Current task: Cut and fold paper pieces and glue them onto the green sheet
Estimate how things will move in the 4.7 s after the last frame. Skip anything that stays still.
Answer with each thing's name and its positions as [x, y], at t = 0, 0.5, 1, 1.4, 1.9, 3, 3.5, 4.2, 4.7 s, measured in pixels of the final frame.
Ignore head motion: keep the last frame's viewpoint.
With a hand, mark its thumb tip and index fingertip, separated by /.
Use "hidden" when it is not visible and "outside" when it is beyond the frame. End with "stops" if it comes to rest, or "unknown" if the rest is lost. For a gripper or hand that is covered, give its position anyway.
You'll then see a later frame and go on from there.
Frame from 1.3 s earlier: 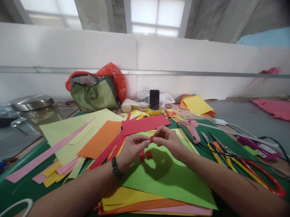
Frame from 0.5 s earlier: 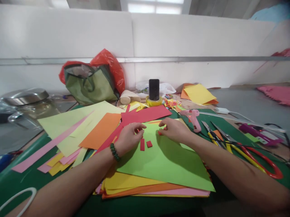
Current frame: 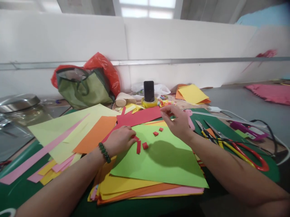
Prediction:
pink hot glue gun: [189, 118] [189, 118] [189, 118] [189, 118] [189, 118] [188, 139] [181, 143] [180, 143] [191, 122]
short red paper strip: [136, 139] [135, 137] [138, 137] [143, 132] [160, 155] [158, 153] stops
left hand: [136, 138]/[134, 139] [134, 134]/[134, 135] [134, 138]/[133, 140] [145, 136]/[140, 137] [159, 156]/[155, 164] [154, 156]/[158, 160] [151, 155]/[158, 158] [152, 155]/[158, 158] [155, 153]/[160, 153]
right hand: [162, 113]/[160, 114] [148, 130]/[146, 132] [149, 129]/[147, 132] [146, 129]/[147, 126] [178, 147]/[185, 147] [188, 151]/[206, 151] [181, 155]/[197, 156] [180, 155]/[196, 156] [184, 131]/[200, 136]

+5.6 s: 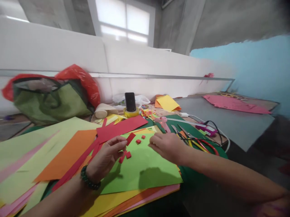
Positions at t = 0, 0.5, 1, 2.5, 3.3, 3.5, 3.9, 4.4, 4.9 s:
short red paper strip: [130, 139] [128, 136] [127, 141] [130, 141] [134, 138] [142, 132] [140, 139] [140, 139] hidden
left hand: [130, 142]/[126, 142] [127, 141]/[122, 142] [128, 140]/[127, 140] [130, 142]/[130, 143] [128, 142]/[128, 143] [130, 152]/[125, 147] [120, 157]/[121, 157] [121, 155]/[124, 150] [122, 150]/[127, 147]
right hand: [152, 142]/[153, 143] [131, 142]/[127, 143] [134, 144]/[129, 145] [129, 141]/[133, 139] [135, 136]/[136, 131] [142, 132]/[140, 127] [145, 130]/[144, 131] [142, 140]/[140, 140] [139, 141]/[142, 144]

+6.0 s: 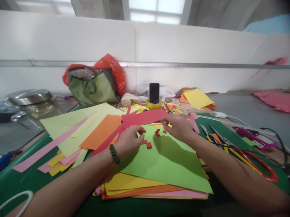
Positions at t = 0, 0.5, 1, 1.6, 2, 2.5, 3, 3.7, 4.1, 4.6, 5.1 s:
small folded red paper square: [158, 134] [158, 134] [158, 134] [158, 134] [158, 134] [158, 134] [158, 134] [157, 132] [158, 128] [160, 126] [159, 134]
short red paper strip: [158, 131] [157, 132] [156, 131] [151, 130] [149, 134] [150, 135] [150, 129] [139, 126] hidden hidden hidden
left hand: [142, 136]/[145, 134] [143, 136]/[146, 133] [143, 136]/[146, 134] [152, 133]/[152, 137] [152, 135]/[151, 139] [153, 137]/[153, 140] [153, 140]/[155, 130] [140, 125]/[140, 116] [144, 137]/[142, 136] [143, 143]/[142, 141] [143, 141]/[145, 137]
right hand: [165, 122]/[161, 122] [161, 132]/[153, 123] [160, 132]/[152, 126] [155, 132]/[147, 127] [157, 127]/[150, 121] [151, 133]/[151, 135] [153, 127]/[154, 130] [158, 129]/[160, 132] [161, 126]/[161, 127] [165, 122]/[160, 124] [161, 126]/[159, 124]

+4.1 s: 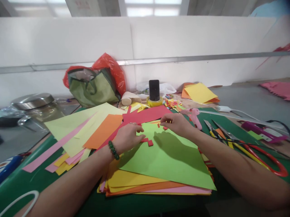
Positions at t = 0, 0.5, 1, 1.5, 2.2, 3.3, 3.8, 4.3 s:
small folded red paper square: [159, 125] [160, 123] [159, 132] stops
short red paper strip: [145, 140] [145, 140] [141, 137] [141, 140] [150, 134] [158, 162] stops
left hand: [145, 135]/[143, 134] [144, 141]/[143, 139] [144, 139]/[146, 135] [140, 142]/[140, 143] [154, 132]/[152, 135] [156, 158]/[155, 159] [153, 157]/[153, 156] [152, 158]/[152, 158]
right hand: [161, 123]/[161, 125] [166, 119]/[160, 121] [161, 123]/[160, 121] [159, 121]/[156, 123] [151, 130]/[152, 132] [188, 122]/[199, 128] unknown

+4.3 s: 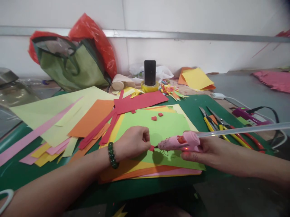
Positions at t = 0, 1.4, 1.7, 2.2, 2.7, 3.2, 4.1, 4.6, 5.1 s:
pink hot glue gun: hidden [189, 127] [197, 94] [184, 102] stops
short red paper strip: [152, 148] [152, 147] [151, 119] [147, 116] [145, 113] [146, 114] [148, 117] [148, 119] [149, 121]
left hand: [146, 144]/[146, 144] [148, 143]/[147, 144] [150, 121]/[148, 117] [149, 117]/[145, 119] [148, 117]/[142, 117] [147, 116]/[143, 117] [150, 120]/[148, 121] stops

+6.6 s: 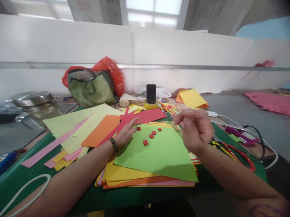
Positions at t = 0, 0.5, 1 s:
left hand: [136, 130]/[141, 118] [135, 126]/[139, 120] [132, 124]/[136, 120]

